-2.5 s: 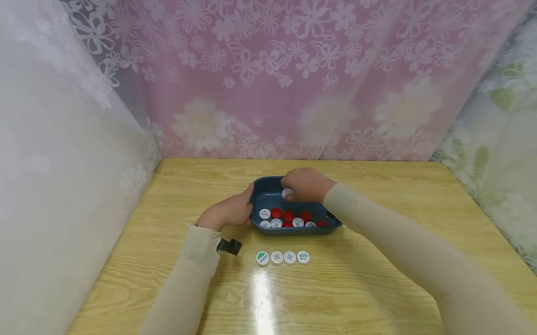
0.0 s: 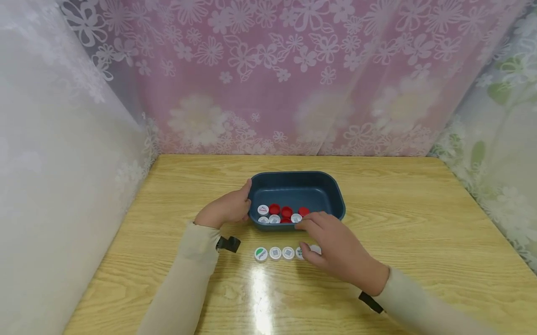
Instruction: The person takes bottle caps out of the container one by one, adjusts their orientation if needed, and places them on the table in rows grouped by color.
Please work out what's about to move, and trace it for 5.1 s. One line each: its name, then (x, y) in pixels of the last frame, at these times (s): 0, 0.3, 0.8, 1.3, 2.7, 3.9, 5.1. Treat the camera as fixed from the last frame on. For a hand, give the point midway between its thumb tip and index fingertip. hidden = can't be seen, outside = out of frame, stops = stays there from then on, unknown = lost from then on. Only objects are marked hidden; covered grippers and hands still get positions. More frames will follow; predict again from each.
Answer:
white bottle cap with pink lettering: (263, 209) (263, 209) (263, 209) (264, 205) (269, 184) (260, 271) (261, 268)
right hand: (304, 235) (279, 193) (264, 206) (266, 203) (272, 189) (274, 272) (302, 237)

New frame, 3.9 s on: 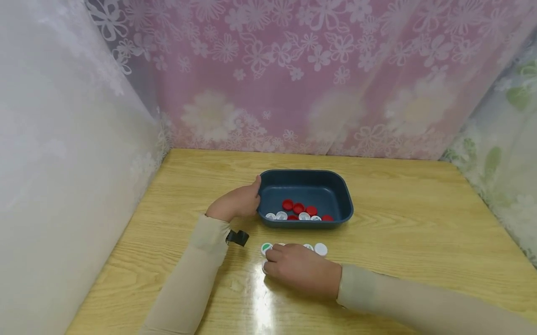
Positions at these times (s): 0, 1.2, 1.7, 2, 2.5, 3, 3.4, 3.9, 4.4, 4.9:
white bottle cap with QR code: (281, 216) (281, 216) (281, 216) (281, 216) (281, 216) (280, 210) (278, 209) (278, 205) (278, 201) (279, 198)
right hand: (280, 269) (310, 236) (319, 205) (299, 206) (285, 214) (282, 211) (279, 208) (280, 208) (281, 209) (282, 198)

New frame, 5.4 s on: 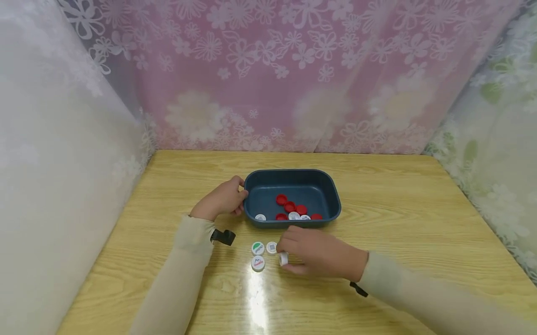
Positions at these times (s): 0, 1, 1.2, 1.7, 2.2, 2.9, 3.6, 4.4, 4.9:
white bottle cap with QR code: (284, 259) (272, 263) stops
white bottle cap with QR code: (260, 218) (260, 218) (260, 218) (260, 218) (260, 218) (260, 218) (260, 218) (263, 207) (261, 205)
right hand: (286, 258) (281, 268) (282, 268) (295, 252) (305, 241) (313, 215) (266, 218) (265, 208) (263, 205)

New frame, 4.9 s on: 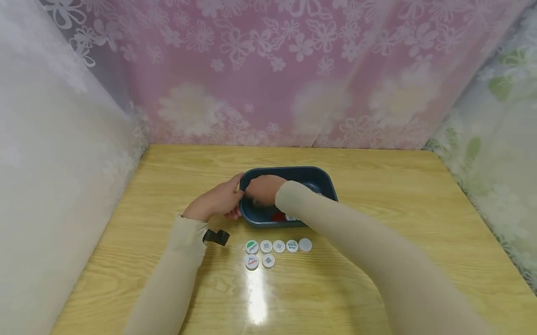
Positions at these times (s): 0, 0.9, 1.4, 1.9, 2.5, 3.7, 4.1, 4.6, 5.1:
white bottle cap with QR code: (257, 203) (265, 198) (270, 195) (287, 278) (278, 261) stops
right hand: (258, 203) (258, 201) (273, 202) (294, 277) (287, 267) (321, 218) (305, 215) (300, 217) (293, 211)

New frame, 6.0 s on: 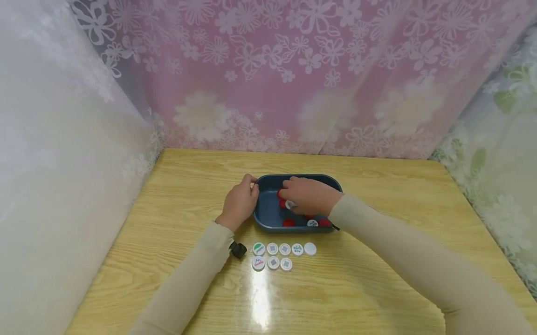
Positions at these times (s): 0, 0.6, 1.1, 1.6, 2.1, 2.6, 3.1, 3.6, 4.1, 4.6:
white bottle cap with QR code: (290, 204) (305, 264) (301, 271) (299, 271) (297, 266) stops
right hand: (293, 206) (313, 264) (309, 274) (307, 276) (305, 271) (309, 270) (312, 269) (323, 238) (318, 223) (318, 223)

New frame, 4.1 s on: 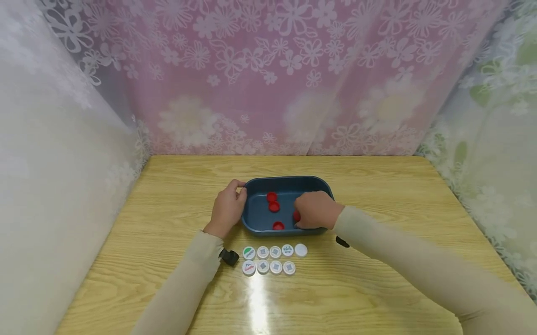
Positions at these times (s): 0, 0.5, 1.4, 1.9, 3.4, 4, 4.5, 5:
right hand: (306, 222) (306, 223) (309, 213) (307, 213) (316, 268) (308, 272) (297, 273) (311, 211)

